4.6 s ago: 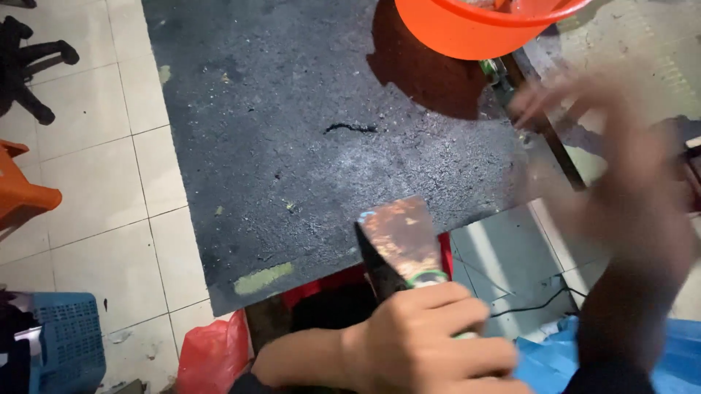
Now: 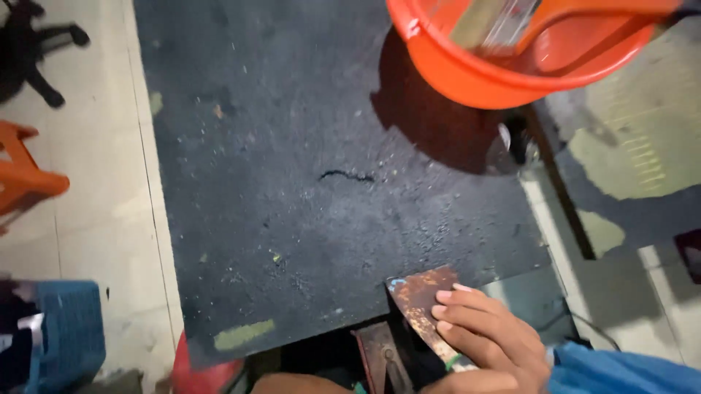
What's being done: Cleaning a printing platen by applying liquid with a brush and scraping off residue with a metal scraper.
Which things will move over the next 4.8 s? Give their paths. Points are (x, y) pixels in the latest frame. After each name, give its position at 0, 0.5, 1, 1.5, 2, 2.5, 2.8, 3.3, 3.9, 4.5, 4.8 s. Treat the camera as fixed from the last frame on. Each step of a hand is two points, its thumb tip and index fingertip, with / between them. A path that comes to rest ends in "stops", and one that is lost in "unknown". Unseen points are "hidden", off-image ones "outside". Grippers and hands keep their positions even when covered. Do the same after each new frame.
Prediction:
rusty metal scraper with green-white handle: (447, 348) (431, 308) (443, 327) (500, 391) (499, 341) (554, 347) (547, 358) (521, 285) (516, 347) (512, 333) (517, 352)
right hand: (466, 349)/(439, 326) (435, 353)/(428, 323) (492, 332)/(488, 345) outside outside/(508, 342) outside/(520, 316) outside/(513, 341) (535, 352)/(495, 259) outside/(491, 309) outside/(473, 295) outside/(475, 311)

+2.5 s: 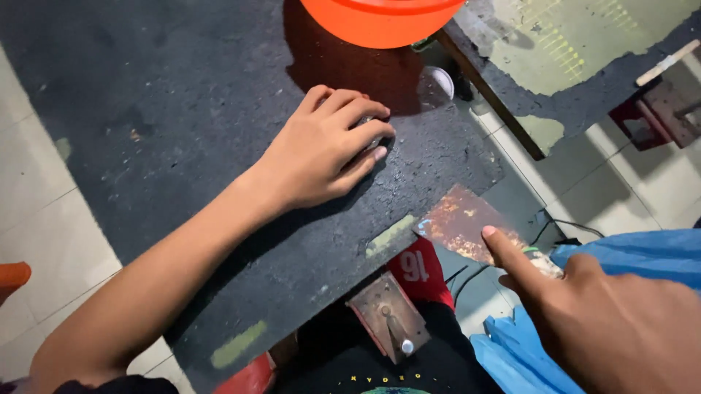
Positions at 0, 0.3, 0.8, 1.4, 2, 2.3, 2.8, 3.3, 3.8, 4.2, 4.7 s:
rusty metal scraper with green-white handle: (521, 250) (516, 261) (481, 206) (487, 261) (475, 248) (485, 263) (473, 261) (445, 220) (472, 332) (459, 318) (419, 298)
left hand: (381, 150)/(386, 135) (371, 158)/(384, 135) (360, 137)/(388, 118) (406, 227)/(406, 178) (419, 227)/(399, 252) (423, 263)/(408, 269) (422, 248)/(409, 261) (410, 230)/(402, 232) (407, 333)/(407, 316) (405, 313)/(407, 303) (378, 269)/(380, 277)
right hand: (518, 299)/(486, 233) (531, 319)/(482, 256) (510, 261)/(452, 190) (492, 308)/(458, 236) (486, 315)/(440, 230) (478, 319)/(446, 244) (495, 316)/(434, 244) (446, 277)/(409, 199) (502, 330)/(456, 296) (429, 304)/(407, 284) (404, 283)/(383, 260)

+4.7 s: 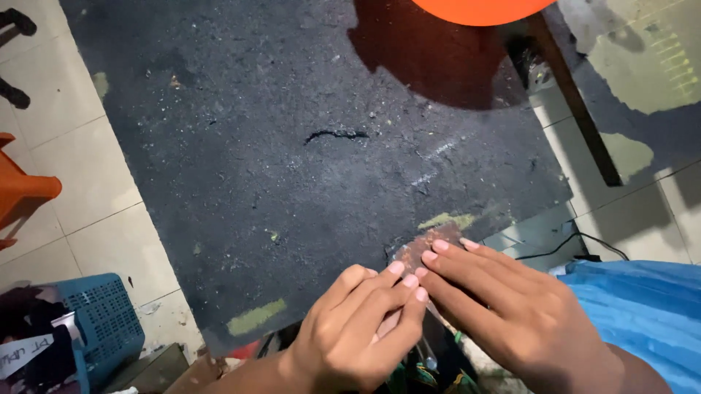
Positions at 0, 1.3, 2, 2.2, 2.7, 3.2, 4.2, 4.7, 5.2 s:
rusty metal scraper with green-white handle: (458, 334) (485, 374) (481, 360) (450, 337) (489, 382) (486, 347) (542, 316) (454, 137) (564, 151)
left hand: (419, 294)/(419, 303) (425, 323)/(414, 328) (411, 301)/(401, 334) (417, 286)/(407, 294) (432, 314)/(415, 339) (428, 293)/(416, 310) (444, 272)/(435, 267) (321, 220)/(323, 162) (326, 180)/(317, 157)
right hand: (441, 310)/(423, 282) (446, 304)/(430, 296) (444, 295)/(428, 290) (424, 272)/(413, 264) (466, 317)/(440, 302) (458, 285)/(442, 278) (470, 268)/(457, 243) (377, 176)/(395, 147) (480, 156)/(513, 137)

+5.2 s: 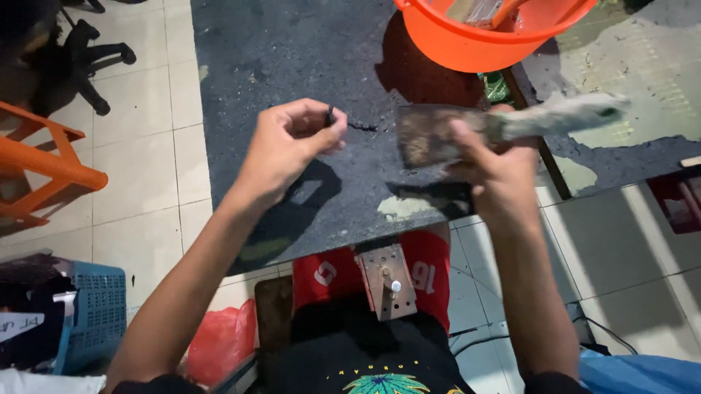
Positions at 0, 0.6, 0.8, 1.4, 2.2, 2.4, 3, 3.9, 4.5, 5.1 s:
rusty metal scraper with green-white handle: (504, 126) (535, 249) (479, 270) (440, 262) (473, 248) (481, 244) (505, 242) (510, 237) (530, 256) (521, 235)
short black clump of residue: (331, 116) (347, 142) stops
left hand: (346, 126)/(343, 115) (405, 204)/(410, 168) (429, 240)/(434, 202) (411, 198)/(403, 215) (435, 187)/(426, 208) (441, 188)/(430, 210) (464, 188)/(449, 210) (465, 179)/(453, 205) (493, 206)/(470, 228) (489, 179)/(474, 196)
right hand: (449, 122)/(474, 120) (478, 224)/(473, 213) (444, 232)/(436, 222) (426, 220)/(425, 213) (447, 215)/(448, 205) (456, 208)/(447, 209) (481, 211)/(476, 215) (483, 208)/(476, 203) (505, 227)/(498, 214) (496, 210)/(491, 199)

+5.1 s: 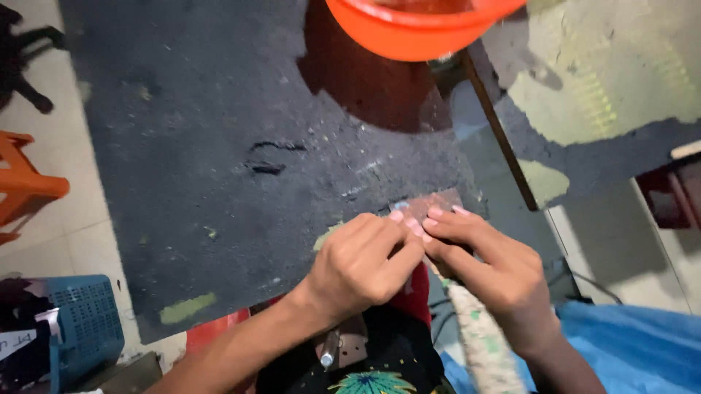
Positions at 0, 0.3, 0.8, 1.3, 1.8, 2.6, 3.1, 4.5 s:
rusty metal scraper with green-white handle: (460, 293) (481, 329) (478, 304) (490, 321) (482, 291) (488, 367) (456, 360) (437, 340)
left hand: (419, 226)/(405, 244) (442, 268)/(414, 288) (435, 233)/(416, 261) (447, 253)/(426, 272) (433, 218)/(417, 247) (420, 334)/(384, 312) (415, 318)/(405, 302) (391, 281)/(393, 306)
right hand: (436, 251)/(430, 240) (460, 284)/(451, 270) (452, 256)/(451, 250) (465, 279)/(455, 263) (453, 246)/(452, 243) (452, 318)/(441, 300) (431, 309)/(421, 292) (417, 302)/(416, 289)

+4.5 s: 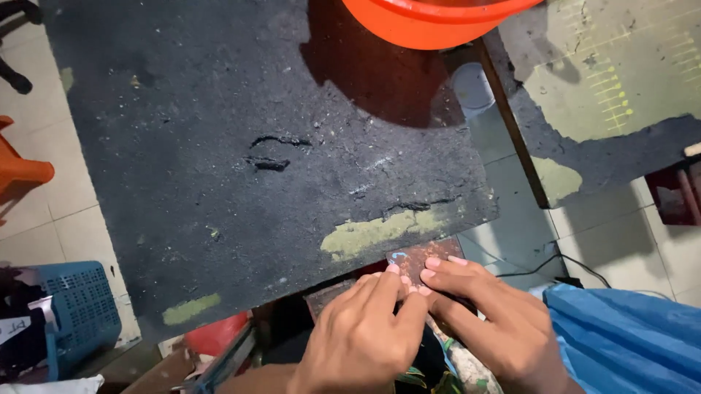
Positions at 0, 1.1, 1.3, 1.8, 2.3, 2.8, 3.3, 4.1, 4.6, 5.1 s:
rusty metal scraper with green-white handle: (451, 346) (468, 347) (499, 391) (463, 359) (448, 341) (492, 288) (200, 136) outside outside outside
orange plastic basin: (436, 15) (436, 15) (436, 15) (436, 15) (436, 15) (436, 15) (436, 15) outside outside outside
wide brush with orange handle: hidden (449, 8) (449, 8) (449, 8) (449, 8) (449, 8) outside outside outside outside
left hand: (404, 285)/(406, 310) (389, 290)/(410, 295) (393, 297)/(413, 312) (393, 283)/(400, 287) (393, 263)/(398, 274) (384, 271)/(374, 281) (277, 194)/(307, 148) outside outside outside
right hand: (432, 307)/(430, 293) (422, 313)/(419, 304) (443, 368)/(434, 337) (421, 316)/(420, 323) (418, 303)/(418, 306) (423, 288)/(440, 283) outside outside outside outside

